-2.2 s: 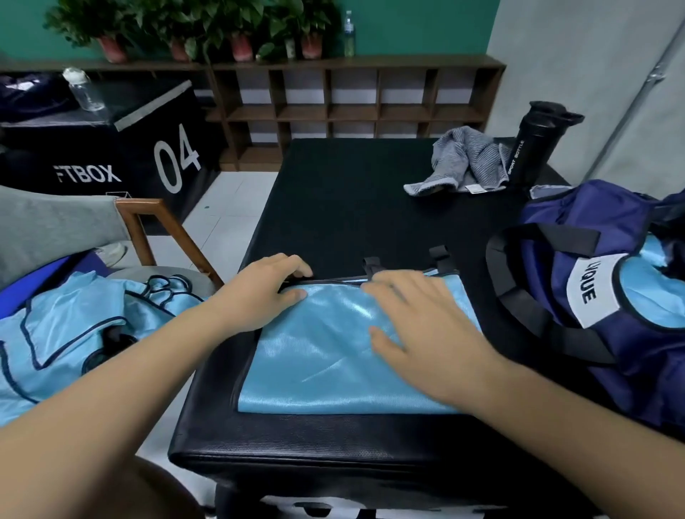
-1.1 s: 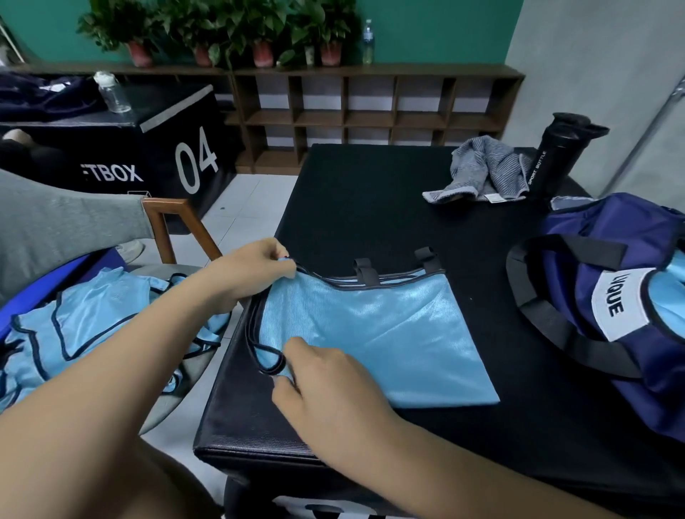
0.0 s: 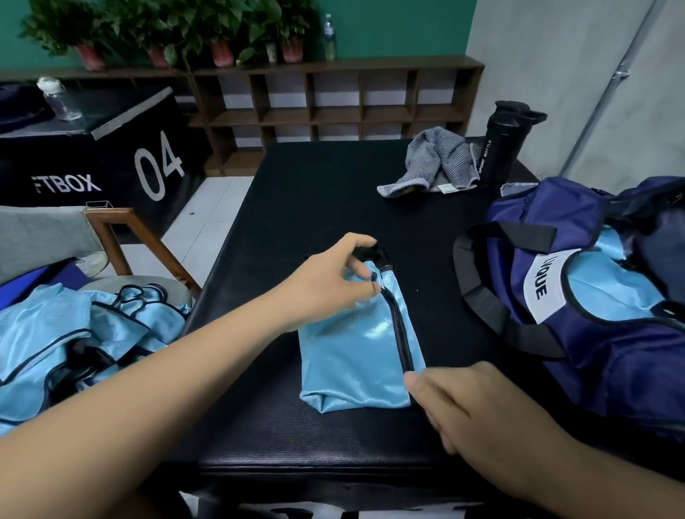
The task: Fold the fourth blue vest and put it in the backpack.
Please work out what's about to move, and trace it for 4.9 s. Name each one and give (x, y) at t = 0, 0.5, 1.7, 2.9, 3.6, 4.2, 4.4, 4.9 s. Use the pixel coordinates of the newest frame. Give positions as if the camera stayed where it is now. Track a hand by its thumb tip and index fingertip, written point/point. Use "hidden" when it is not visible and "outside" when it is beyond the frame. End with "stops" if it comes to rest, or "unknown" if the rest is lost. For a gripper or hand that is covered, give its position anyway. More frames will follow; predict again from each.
light blue vest with black trim: (356, 345) (351, 328) (360, 354) (369, 356) outside outside outside (661, 236)
navy purple duffel backpack: (594, 294) (594, 294) (594, 294) (594, 294) (594, 294) outside outside outside
left hand: (380, 287)/(377, 245) (353, 393)/(347, 365) (333, 325)/(321, 319) (342, 325)/(342, 302) (590, 212)/(603, 162) (620, 248)/(597, 224) (583, 230)/(571, 226) (564, 175)/(552, 183)
right hand: (408, 372)/(442, 417) (383, 422)/(383, 382) (399, 325)/(405, 323) (409, 315)/(396, 286) (616, 253)/(594, 217) outside outside (606, 223)/(591, 196)

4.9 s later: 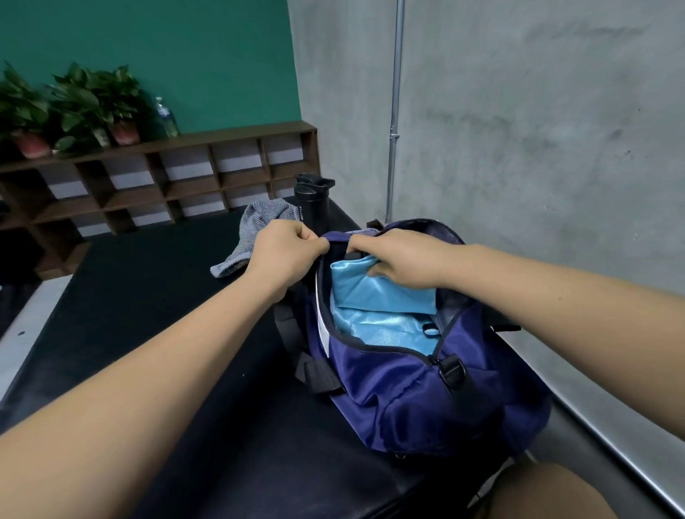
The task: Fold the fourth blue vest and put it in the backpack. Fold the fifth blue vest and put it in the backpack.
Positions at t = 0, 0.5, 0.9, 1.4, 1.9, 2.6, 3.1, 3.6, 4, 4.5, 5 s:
light blue vest with black trim: (377, 289) (362, 283) (357, 280) (358, 287) (355, 293) stops
navy purple duffel backpack: (423, 348) (416, 342) (415, 348) (409, 344) hidden hidden hidden hidden hidden hidden hidden
left hand: (324, 244)/(318, 252) (325, 244)/(319, 251) (326, 244)/(321, 251) (334, 249)/(327, 256) (316, 271)/(310, 274) (46, 434)/(43, 436) outside outside outside outside unknown
right hand: (370, 273)/(353, 254) (367, 265)/(361, 255) (363, 296)/(355, 270) (349, 288)/(342, 275) (362, 279)/(363, 275) (179, 378)/(185, 365) (69, 479)/(77, 448) (56, 485)/(64, 450) (56, 483)/(61, 451) outside outside

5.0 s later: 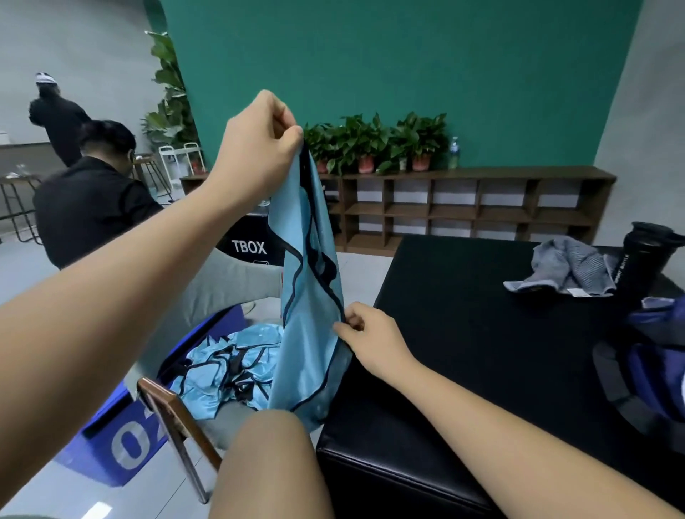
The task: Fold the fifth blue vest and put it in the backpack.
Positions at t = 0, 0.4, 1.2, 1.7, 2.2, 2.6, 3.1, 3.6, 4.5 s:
light blue vest with black trim: (308, 294) (371, 290) (487, 270) (504, 310) (471, 323) (488, 358) (475, 378) (466, 379) (491, 363)
left hand: (290, 124)/(286, 126) (306, 117)/(303, 119) (358, 130)/(354, 119) (355, 166)/(352, 165) (478, 181)/(479, 182) (461, 246)/(463, 251) (431, 315)/(414, 317) (442, 289)/(438, 293) (445, 284)/(449, 291)
right hand: (335, 326)/(341, 330) (446, 245)/(448, 253) outside/(676, 106) (678, 171)/(672, 182) (484, 226)/(479, 212) (549, 355)/(541, 358) (601, 457)/(584, 460) (551, 354)/(547, 359) (537, 258)/(537, 255)

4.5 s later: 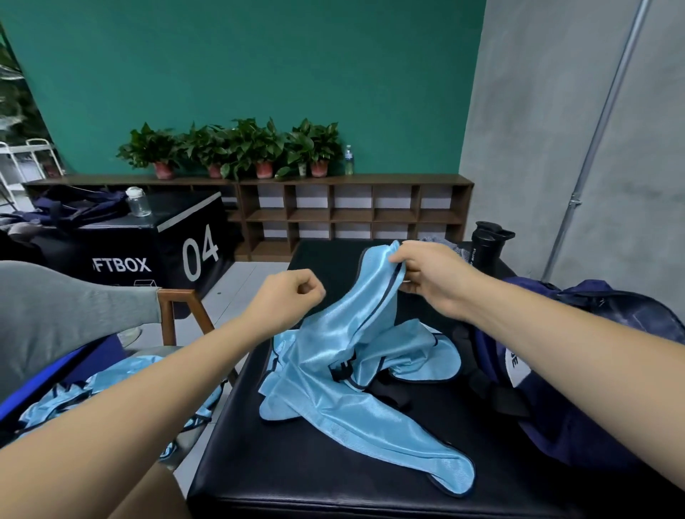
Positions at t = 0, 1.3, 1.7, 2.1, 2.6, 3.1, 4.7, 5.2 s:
light blue vest with black trim: (348, 369) (397, 390) (393, 412) (391, 410) (386, 384) (368, 309) (283, 308) (311, 299)
left hand: (318, 292)/(322, 299) (324, 344)/(317, 342) (295, 369)/(275, 381) (330, 343)/(309, 357) (302, 269)/(304, 271) (204, 111)/(217, 103) unknown
right hand: (390, 261)/(391, 258) (496, 323)/(494, 331) (484, 353)/(480, 360) (493, 369)/(481, 372) (505, 295)/(501, 296) (541, 118)/(528, 102) outside outside

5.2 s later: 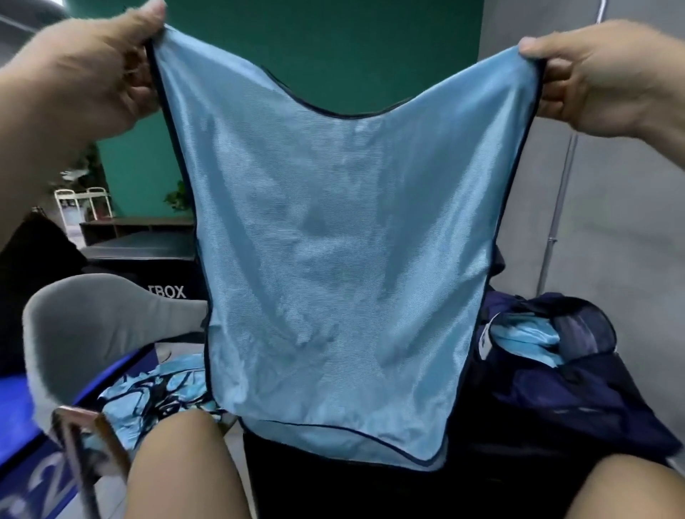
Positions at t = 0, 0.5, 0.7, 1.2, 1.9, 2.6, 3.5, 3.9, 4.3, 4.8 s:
light blue vest with black trim: (342, 273) (355, 332) (359, 334) (356, 378) (359, 366) (359, 363) (361, 348) (364, 345) (361, 348) (358, 350)
right hand: (523, 44)/(523, 53) (457, 161)/(462, 164) (435, 195)/(440, 196) (407, 253)/(411, 253) (402, 263)/(409, 265) (398, 284)/(401, 282) (436, 379)/(445, 374) (453, 391)/(454, 373) (442, 382)/(443, 370) (426, 390)/(428, 386)

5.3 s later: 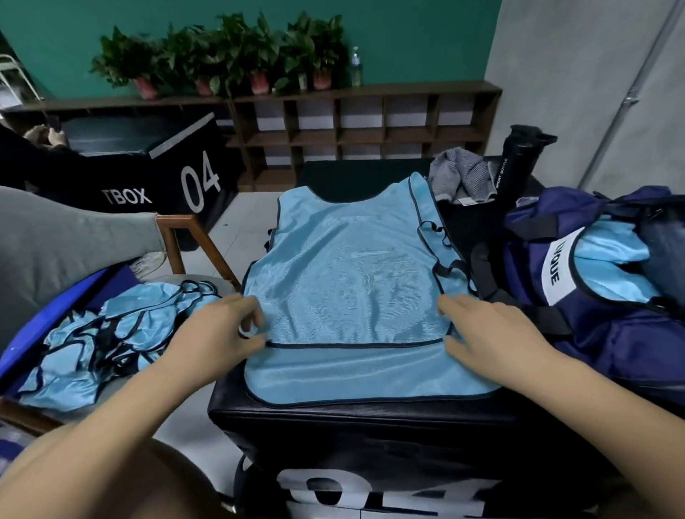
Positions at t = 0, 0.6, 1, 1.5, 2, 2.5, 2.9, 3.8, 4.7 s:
light blue vest with black trim: (359, 289) (361, 289) (362, 285) (362, 288) (363, 294) (363, 300) (365, 302) stops
left hand: (262, 340)/(256, 331) (289, 326)/(289, 325) (306, 282)/(312, 273) (297, 280)/(305, 283) (284, 349)/(303, 325) (287, 381)/(297, 377) (281, 400)/(292, 395) (326, 291)/(327, 295) (343, 282)/(325, 288)
right hand: (444, 334)/(443, 312) (423, 327)/(440, 326) (400, 323)/(407, 310) (416, 302)/(417, 295) (486, 330)/(478, 327) (506, 363)/(501, 361) (511, 383)/(512, 381) (443, 233)/(442, 235) (432, 235)/(444, 230)

